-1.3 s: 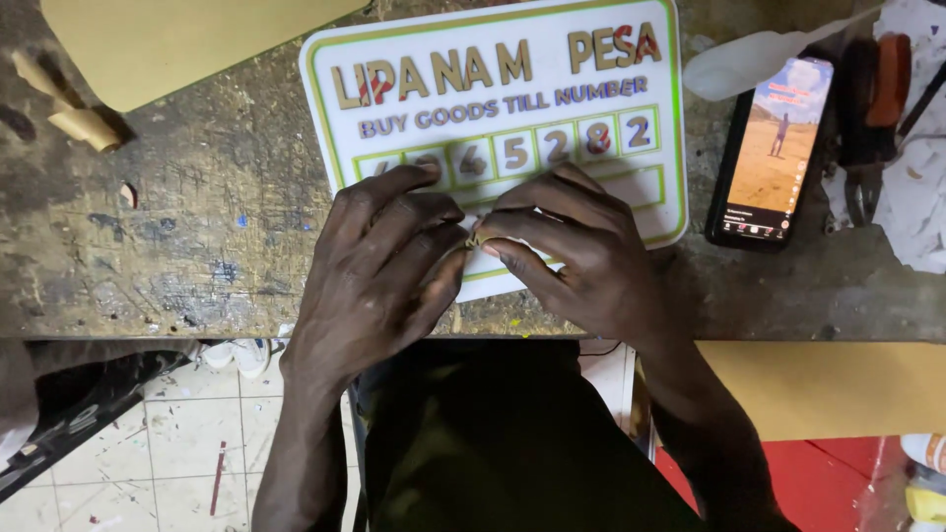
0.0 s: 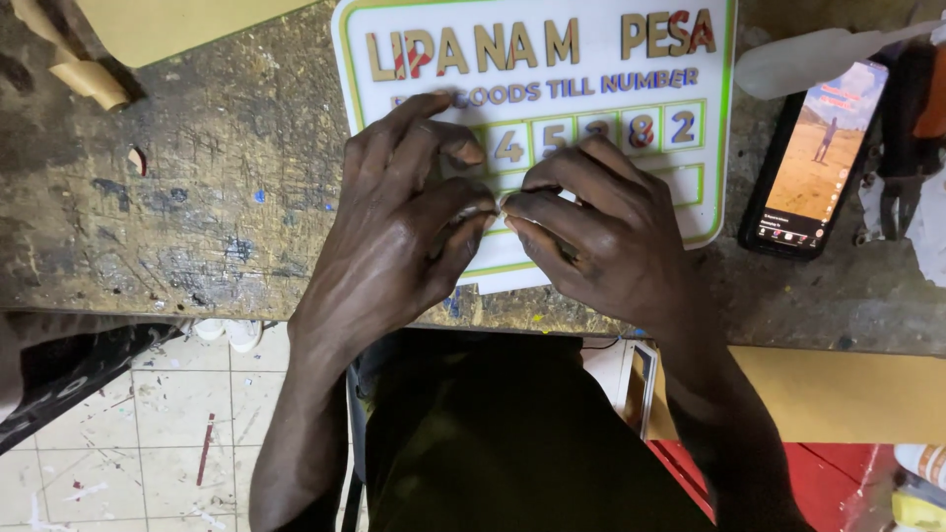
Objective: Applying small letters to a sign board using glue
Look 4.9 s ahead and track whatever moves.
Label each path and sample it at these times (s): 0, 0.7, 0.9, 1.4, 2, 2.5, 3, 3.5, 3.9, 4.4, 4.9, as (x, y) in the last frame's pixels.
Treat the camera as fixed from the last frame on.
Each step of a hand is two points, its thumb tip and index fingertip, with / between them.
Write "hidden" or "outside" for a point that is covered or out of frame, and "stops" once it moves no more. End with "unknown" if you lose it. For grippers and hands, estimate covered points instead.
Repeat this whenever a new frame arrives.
left hand: (490, 213)/(490, 203) (495, 215)/(489, 205) (494, 216)/(485, 211) (491, 217)/(474, 214) (493, 217)/(479, 212) (472, 201)/(479, 195) (491, 208)/(481, 188) (475, 226)/(482, 175) (489, 219)/(479, 173) (492, 208)/(481, 161) (496, 210)/(490, 163)
right hand: (512, 201)/(510, 208) (513, 208)/(510, 203) (519, 202)/(511, 208) (517, 200)/(514, 209) (514, 203)/(512, 205) (512, 200)/(510, 207) (514, 197)/(514, 208) (542, 202)/(527, 195) (545, 235)/(521, 240) (530, 248)/(511, 253) (530, 264)/(515, 261)

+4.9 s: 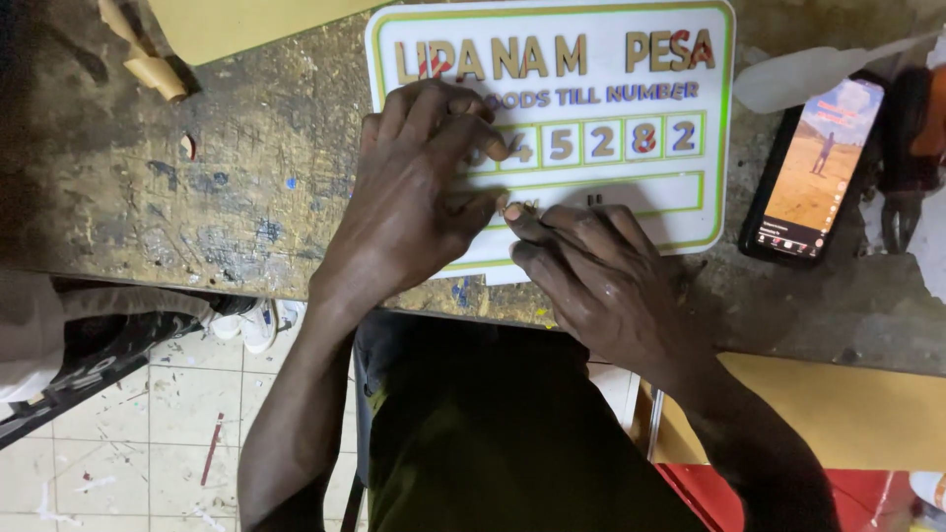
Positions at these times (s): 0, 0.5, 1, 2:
left hand: (507, 201)/(503, 156) (500, 212)/(506, 153) (502, 208)/(509, 148) (463, 211)/(438, 225)
right hand: (537, 251)/(523, 249) (544, 243)/(529, 250) (576, 234)/(557, 230) (591, 267)/(612, 270)

